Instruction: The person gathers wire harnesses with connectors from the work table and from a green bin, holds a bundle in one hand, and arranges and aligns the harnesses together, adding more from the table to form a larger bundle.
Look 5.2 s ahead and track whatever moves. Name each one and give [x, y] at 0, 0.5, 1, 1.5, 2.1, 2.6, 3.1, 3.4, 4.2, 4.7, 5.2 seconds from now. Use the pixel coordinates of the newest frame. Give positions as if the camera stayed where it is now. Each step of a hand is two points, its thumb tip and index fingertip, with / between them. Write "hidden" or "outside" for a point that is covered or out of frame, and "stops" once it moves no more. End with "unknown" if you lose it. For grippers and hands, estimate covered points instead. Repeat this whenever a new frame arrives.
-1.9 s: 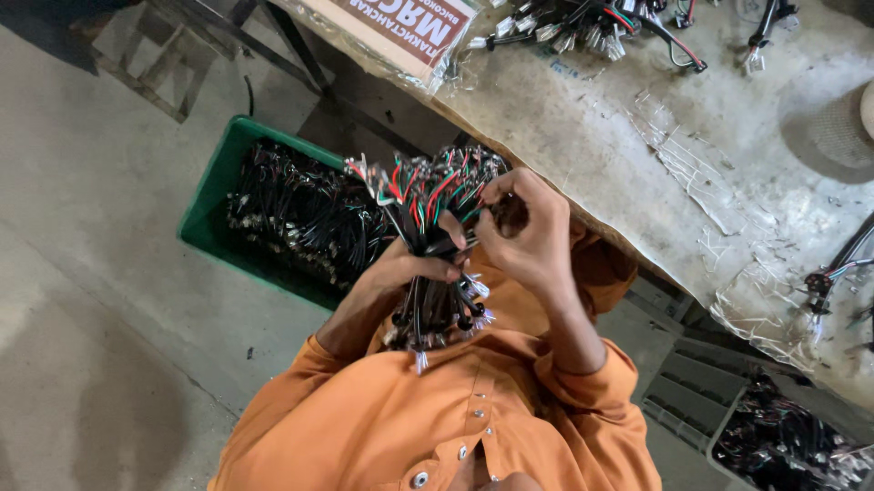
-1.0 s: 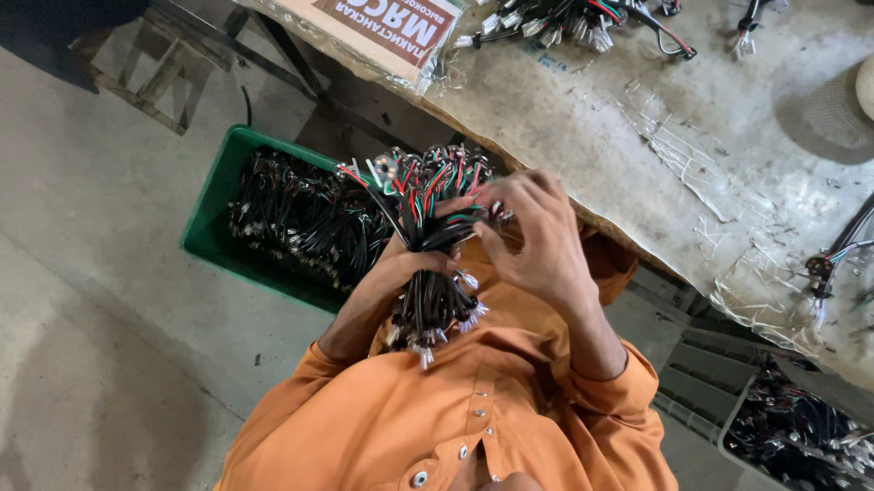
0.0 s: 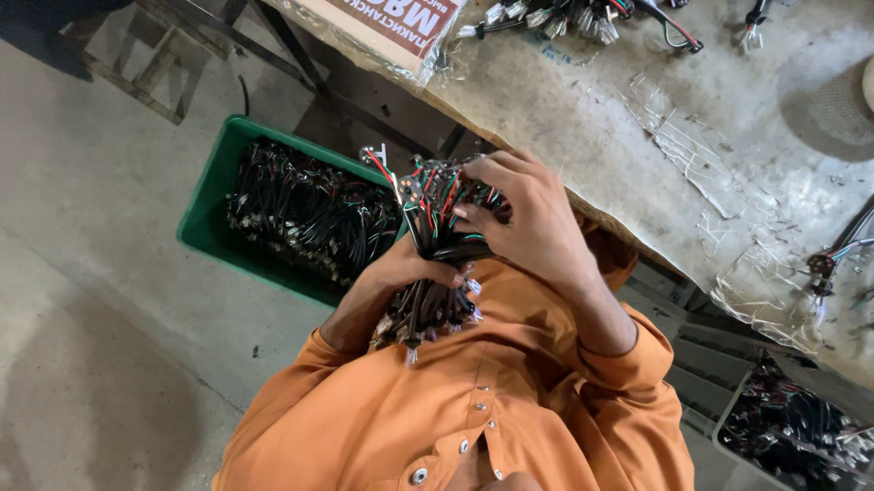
left hand: [454, 284]/[480, 238] [448, 275]/[462, 232] [447, 288]/[467, 223] [455, 283]/[460, 256] [456, 289]/[461, 253] [453, 291]/[469, 259] [462, 300]/[491, 217] [463, 288]/[486, 199] [461, 272]/[476, 219] [456, 275]/[474, 217] [456, 279]/[467, 240]
right hand: [463, 210]/[465, 171] [472, 241]/[482, 225] [472, 221]/[490, 202] [450, 224]/[465, 197] [500, 224]/[516, 199] [475, 206]/[476, 181] [515, 240]/[523, 227] [519, 229]/[533, 216] [464, 215]/[479, 191] [491, 225]/[491, 207] [485, 237]/[476, 214]

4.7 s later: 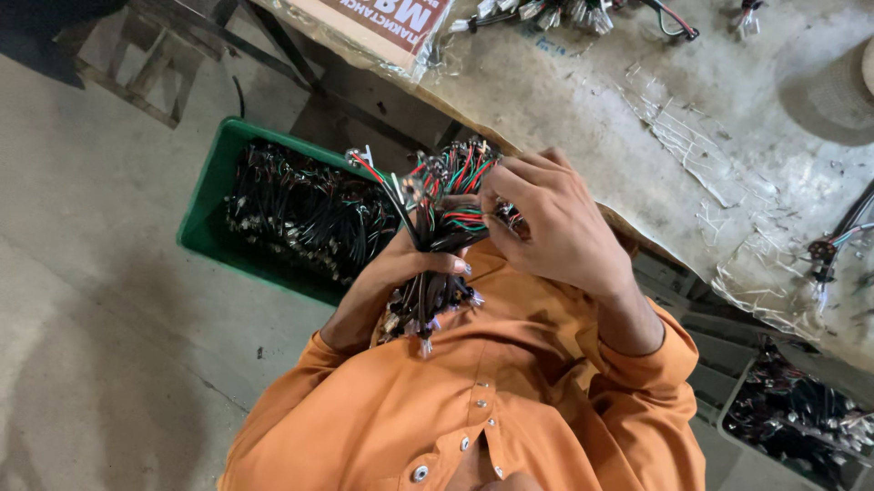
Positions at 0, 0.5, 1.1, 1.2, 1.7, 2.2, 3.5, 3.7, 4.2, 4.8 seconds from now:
bundle of black wire harnesses: [437, 235] [435, 239] [431, 228] [412, 223] [406, 224] [414, 232] [413, 240] [413, 243] [414, 230] [422, 237]
left hand: [456, 272]/[473, 213] [456, 276]/[466, 236] [446, 264]/[461, 200] [434, 253]/[445, 188] [430, 251]/[429, 229] [433, 261]/[435, 229] [430, 279]/[430, 240] [436, 279]/[439, 241] [434, 268]/[440, 210] [436, 271]/[444, 232]
right hand: [488, 221]/[489, 203] [484, 234]/[473, 211] [511, 213]/[508, 201] [544, 195]/[555, 185] [446, 202]/[428, 180] [453, 211]/[436, 183] [454, 202]/[452, 168] [428, 203]/[410, 159] [458, 218]/[464, 203] [435, 219]/[430, 196]

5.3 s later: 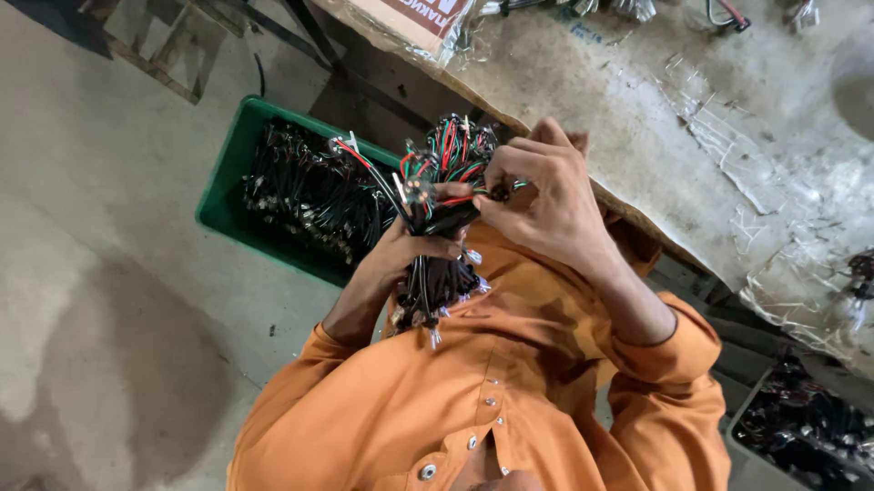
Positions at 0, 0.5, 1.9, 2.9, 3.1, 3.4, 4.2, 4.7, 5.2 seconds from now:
bundle of black wire harnesses: [437, 221] [435, 220] [427, 206] [426, 209] [433, 206] [438, 204] [431, 206] [420, 199] [428, 198]
left hand: [453, 258]/[462, 198] [457, 250]/[465, 200] [451, 229]/[453, 190] [449, 241]/[453, 194] [460, 234]/[464, 194] [464, 233]/[476, 196] [454, 239]/[470, 201] [445, 224]/[463, 188] [448, 223]/[467, 186]
right hand: [477, 207]/[496, 191] [445, 224]/[441, 180] [518, 239]/[522, 225] [548, 192]/[537, 171] [548, 178]/[541, 161] [472, 207]/[476, 140] [497, 225]/[507, 185] [483, 240]/[471, 202] [489, 238]/[494, 213]

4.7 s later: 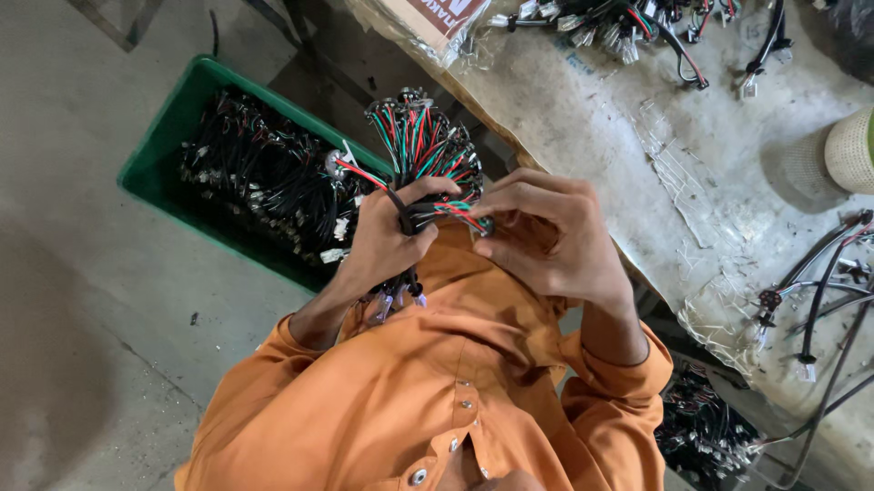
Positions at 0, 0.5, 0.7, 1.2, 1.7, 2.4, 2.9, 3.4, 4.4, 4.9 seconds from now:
bundle of black wire harnesses: [412, 194] [420, 195] [419, 193] [412, 186] [403, 182] [413, 181] [398, 170] [263, 184] [350, 225] [337, 197]
left hand: [428, 223]/[452, 189] [431, 223]/[457, 188] [435, 226]/[459, 186] [430, 214]/[448, 179] [432, 205]/[445, 173] [436, 210]/[450, 172] [426, 210]/[419, 187] [282, 199]/[236, 144] [373, 250]/[365, 193] [353, 225]/[337, 167]
right hand: [477, 242]/[472, 204] [481, 241]/[489, 217] [489, 216]/[500, 198] [503, 235]/[507, 214] [501, 223]/[511, 221] [504, 211]/[502, 200] [408, 192]/[397, 168] [455, 199]/[449, 168] [344, 172]/[330, 139] [415, 159]/[413, 134]

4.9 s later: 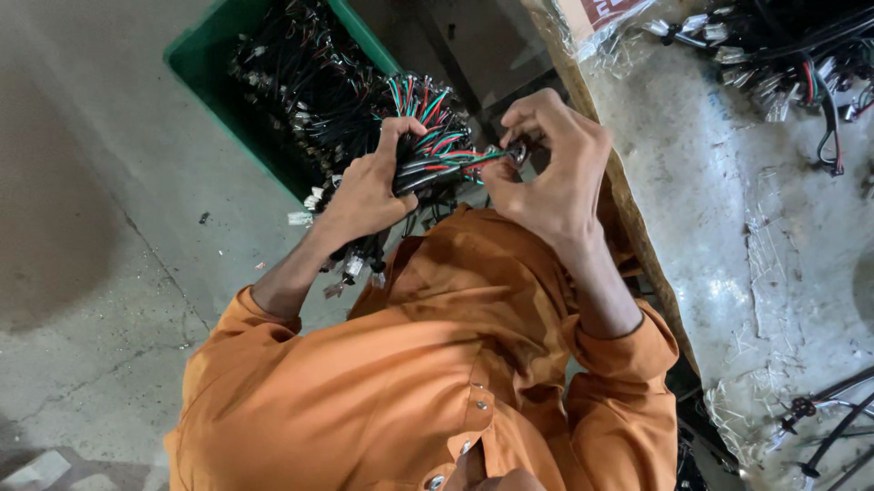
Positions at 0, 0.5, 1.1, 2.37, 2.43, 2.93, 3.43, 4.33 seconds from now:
bundle of black wire harnesses: [407, 164] [357, 143] [279, 160] hidden hidden hidden hidden hidden
large heap of black wire harnesses: [778, 44] [778, 44] hidden hidden hidden hidden outside outside
left hand: [408, 193]/[413, 128] [367, 173]/[333, 85] [298, 157]/[294, 145] [564, 77]/[572, 43] unknown
right hand: [509, 155]/[518, 129] [507, 151]/[521, 108] [562, 229]/[569, 212] [643, 306]/[663, 308] [679, 303]/[705, 310] [695, 286]/[727, 296] [692, 287]/[717, 293] [683, 290]/[699, 299]

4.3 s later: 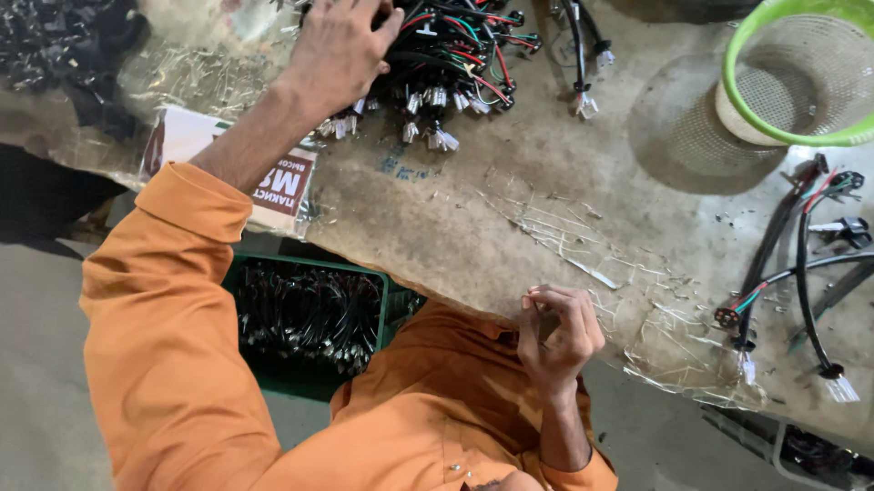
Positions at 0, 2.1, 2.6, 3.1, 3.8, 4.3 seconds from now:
large heap of black wire harnesses: [417, 52] hidden hidden [414, 41] [417, 30] [425, 22]
right hand: [531, 296]/[538, 298] [525, 299]/[533, 299] [517, 299]/[526, 302] [508, 305]/[519, 303] [421, 102]/outside [423, 39]/outside

